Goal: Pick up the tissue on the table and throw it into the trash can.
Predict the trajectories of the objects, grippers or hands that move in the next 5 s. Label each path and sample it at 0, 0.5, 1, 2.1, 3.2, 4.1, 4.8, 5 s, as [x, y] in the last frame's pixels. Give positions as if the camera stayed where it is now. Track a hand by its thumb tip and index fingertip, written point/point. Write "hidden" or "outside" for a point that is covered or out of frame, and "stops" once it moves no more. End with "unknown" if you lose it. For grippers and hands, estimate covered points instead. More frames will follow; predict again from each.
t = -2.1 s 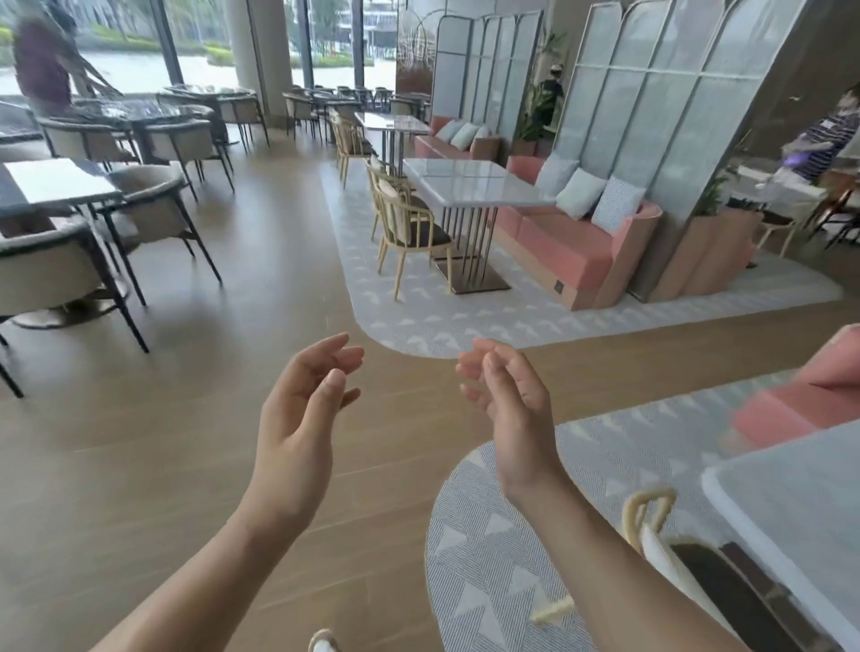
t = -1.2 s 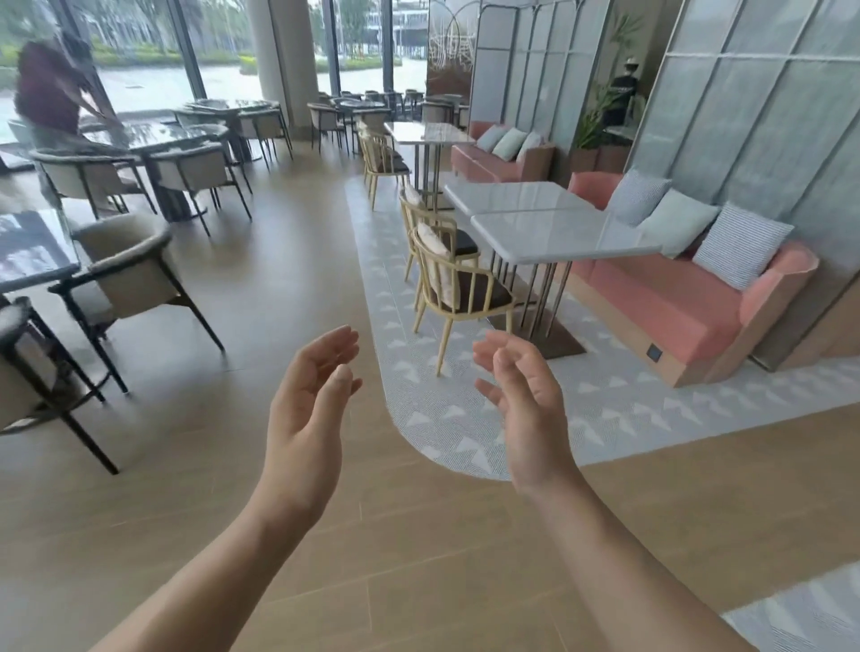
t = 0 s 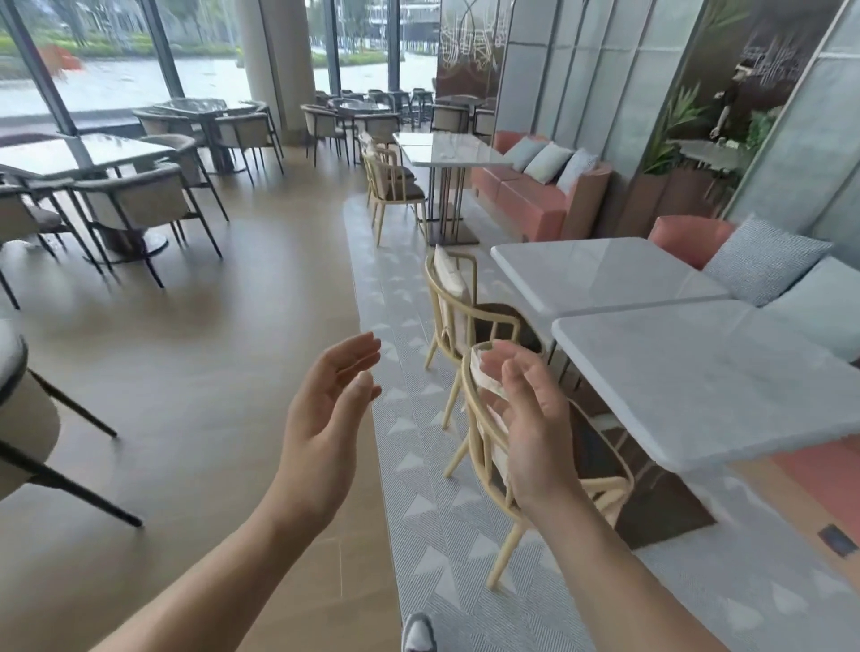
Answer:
left hand: [363, 373]/[374, 337] [363, 180]/[368, 169] [343, 129]/[348, 123] [395, 107]/[399, 103] [432, 100]/[434, 98] [437, 122]/[438, 124] [438, 128]/[439, 129] [445, 121]/[447, 121]
right hand: [505, 359]/[485, 346] [434, 174]/[426, 174] [391, 133]/[389, 135] [421, 107]/[422, 111] [451, 99]/[452, 104] [446, 142]/[451, 142] [451, 149]/[448, 150] [458, 131]/[456, 131]

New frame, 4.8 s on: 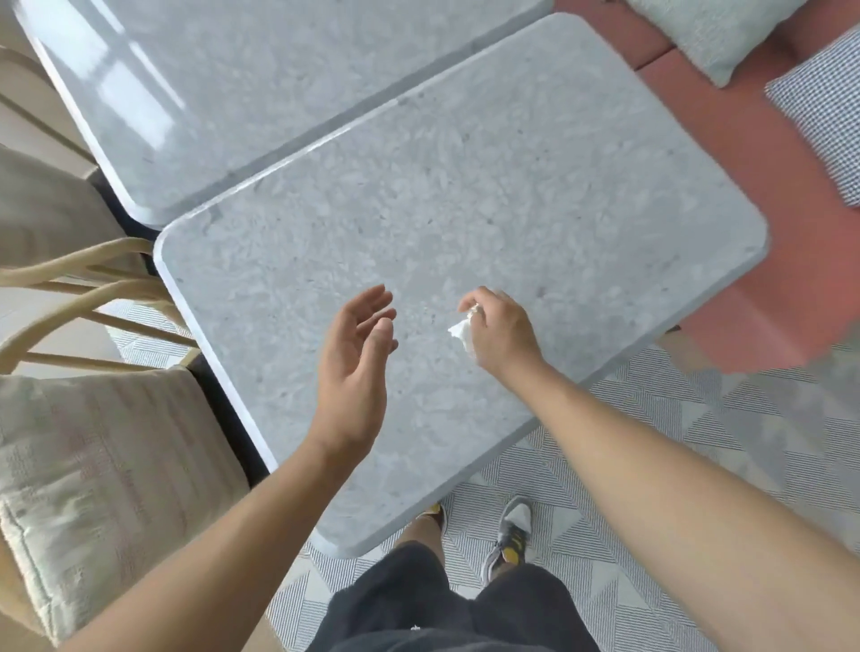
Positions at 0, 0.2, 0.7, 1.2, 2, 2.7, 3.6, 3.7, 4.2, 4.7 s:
crumpled white tissue: [465, 331] [532, 327] outside outside hidden hidden hidden hidden hidden hidden
left hand: [383, 317]/[384, 287] [442, 295]/[452, 258] outside unknown
right hand: [482, 318]/[463, 314] [563, 298]/[541, 306] outside unknown

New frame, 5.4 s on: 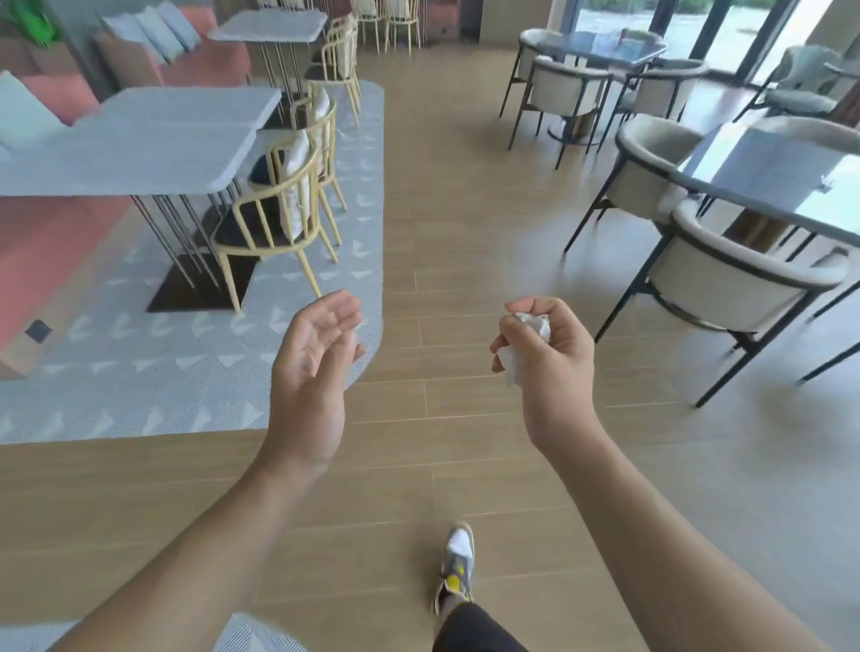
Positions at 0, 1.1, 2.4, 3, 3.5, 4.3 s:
crumpled white tissue: [523, 343] [436, 60] outside outside outside outside
left hand: [349, 330]/[350, 298] [376, 51]/[377, 47] outside outside outside outside
right hand: [505, 324]/[508, 318] [430, 55]/[431, 53] outside outside outside outside

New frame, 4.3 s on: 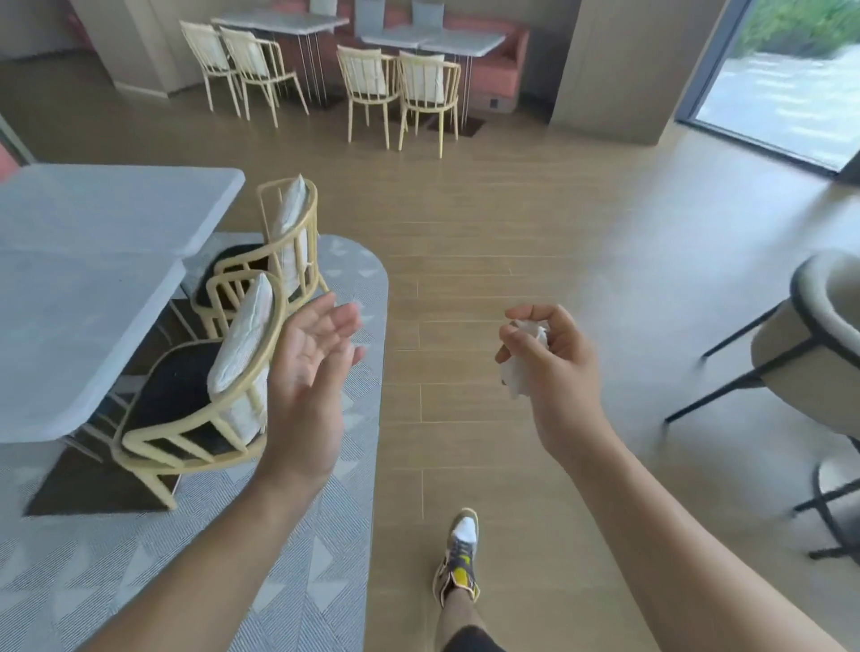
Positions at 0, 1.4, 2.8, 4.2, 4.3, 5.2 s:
crumpled white tissue: [523, 355] [364, 51] [204, 3] outside outside outside
left hand: [346, 339]/[340, 295] [304, 42]/[301, 32] [169, 2]/outside outside outside outside
right hand: [505, 329]/[507, 320] [358, 45]/[358, 43] outside outside outside outside

